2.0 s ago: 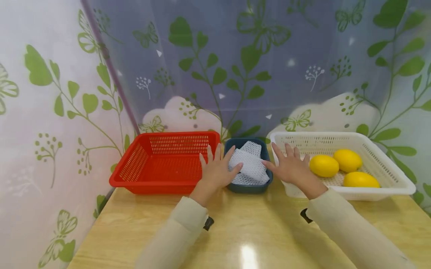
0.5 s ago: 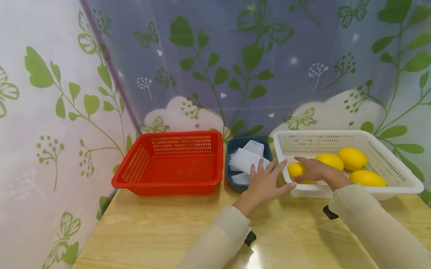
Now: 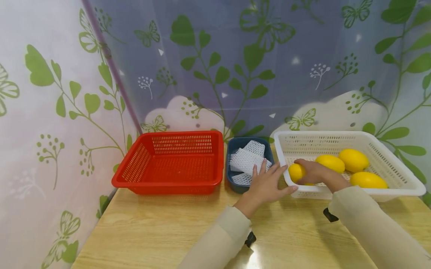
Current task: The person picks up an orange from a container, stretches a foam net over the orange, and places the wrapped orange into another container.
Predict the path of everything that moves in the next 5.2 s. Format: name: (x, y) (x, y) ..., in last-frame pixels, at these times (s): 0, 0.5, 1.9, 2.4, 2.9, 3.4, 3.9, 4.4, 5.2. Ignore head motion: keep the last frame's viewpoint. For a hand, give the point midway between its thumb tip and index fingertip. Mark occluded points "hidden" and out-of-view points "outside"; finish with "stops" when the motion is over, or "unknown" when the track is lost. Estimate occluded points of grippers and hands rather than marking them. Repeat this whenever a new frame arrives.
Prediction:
yellow citrus fruit: (300, 173) (301, 173) (300, 161) (286, 161) (272, 167) (265, 171) (261, 168) (260, 174) (258, 185)
left hand: (288, 173) (288, 174) (282, 167) (271, 155) (264, 159) (260, 165) (257, 164) (253, 166) (250, 176)
right hand: (291, 170) (291, 170) (293, 159) (280, 160) (268, 167) (263, 170) (267, 159) (263, 165) (259, 178)

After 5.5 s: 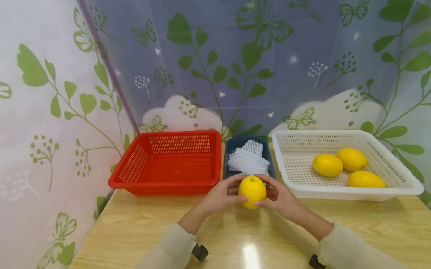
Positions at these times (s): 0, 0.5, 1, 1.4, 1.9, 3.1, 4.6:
yellow citrus fruit: (253, 192) (250, 202) (251, 210) (251, 212) stops
left hand: (246, 184) (246, 195) (246, 204) stops
right hand: (254, 185) (251, 196) (250, 204) (250, 205) (250, 203) (250, 164) (253, 160)

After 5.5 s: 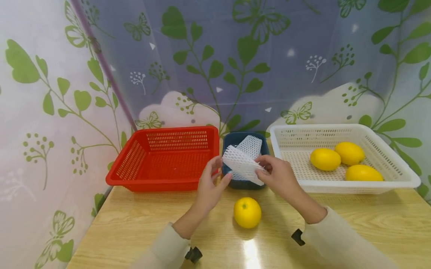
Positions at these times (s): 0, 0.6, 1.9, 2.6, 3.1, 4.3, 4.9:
white foam net sleeve: (243, 164) (241, 175) (248, 178) (242, 178) (243, 187) (248, 200) (248, 195)
left hand: (226, 163) (222, 162) (233, 173) (230, 173) (229, 177) (233, 200) (231, 194)

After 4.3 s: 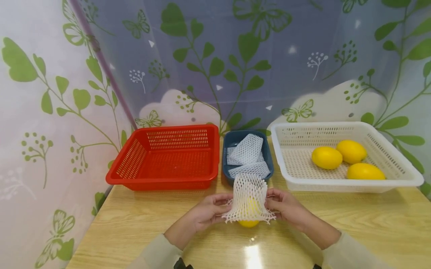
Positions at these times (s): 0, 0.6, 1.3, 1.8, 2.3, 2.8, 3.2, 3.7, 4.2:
yellow citrus fruit: (249, 212) (249, 212) (249, 212) (248, 212) (248, 211) (248, 203) (248, 201) (249, 199) (250, 195)
white foam net sleeve: (249, 200) (249, 194) (249, 203) (249, 202) (248, 202) (249, 194) (250, 192) (249, 191) (250, 188)
left hand: (233, 199) (231, 193) (233, 199) (233, 194) (237, 199) (237, 192) (239, 189) (238, 191) (235, 185)
right hand: (261, 198) (262, 195) (260, 201) (258, 197) (256, 194) (254, 188) (255, 183) stops

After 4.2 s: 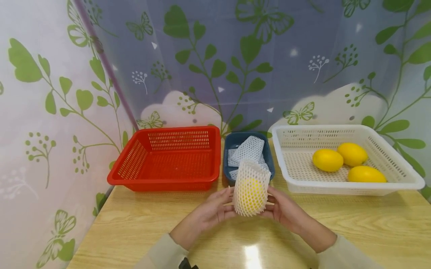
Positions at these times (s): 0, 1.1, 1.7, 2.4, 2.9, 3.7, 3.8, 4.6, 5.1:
white foam net sleeve: (251, 189) (252, 196) (252, 195) (247, 198) (247, 198) (252, 199) (252, 199) (245, 195) (242, 195)

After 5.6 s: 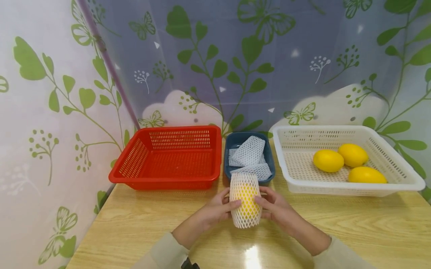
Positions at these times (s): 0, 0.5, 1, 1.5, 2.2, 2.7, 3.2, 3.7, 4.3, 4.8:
yellow citrus fruit: (246, 201) (248, 202) (248, 208) (247, 208) (246, 209) (246, 206) (242, 199) (200, 160) (164, 142) (144, 144)
white foam net sleeve: (246, 200) (246, 202) (247, 207) (247, 207) (245, 208) (245, 206) (241, 198) (200, 160) (163, 141) (144, 143)
left hand: (240, 191) (239, 192) (239, 196) (239, 196) (240, 200) (240, 195) (237, 191) (196, 153) (161, 136) (145, 138)
right hand: (252, 188) (252, 192) (252, 195) (252, 195) (251, 196) (251, 194) (253, 185) (240, 173) (217, 169) (209, 170)

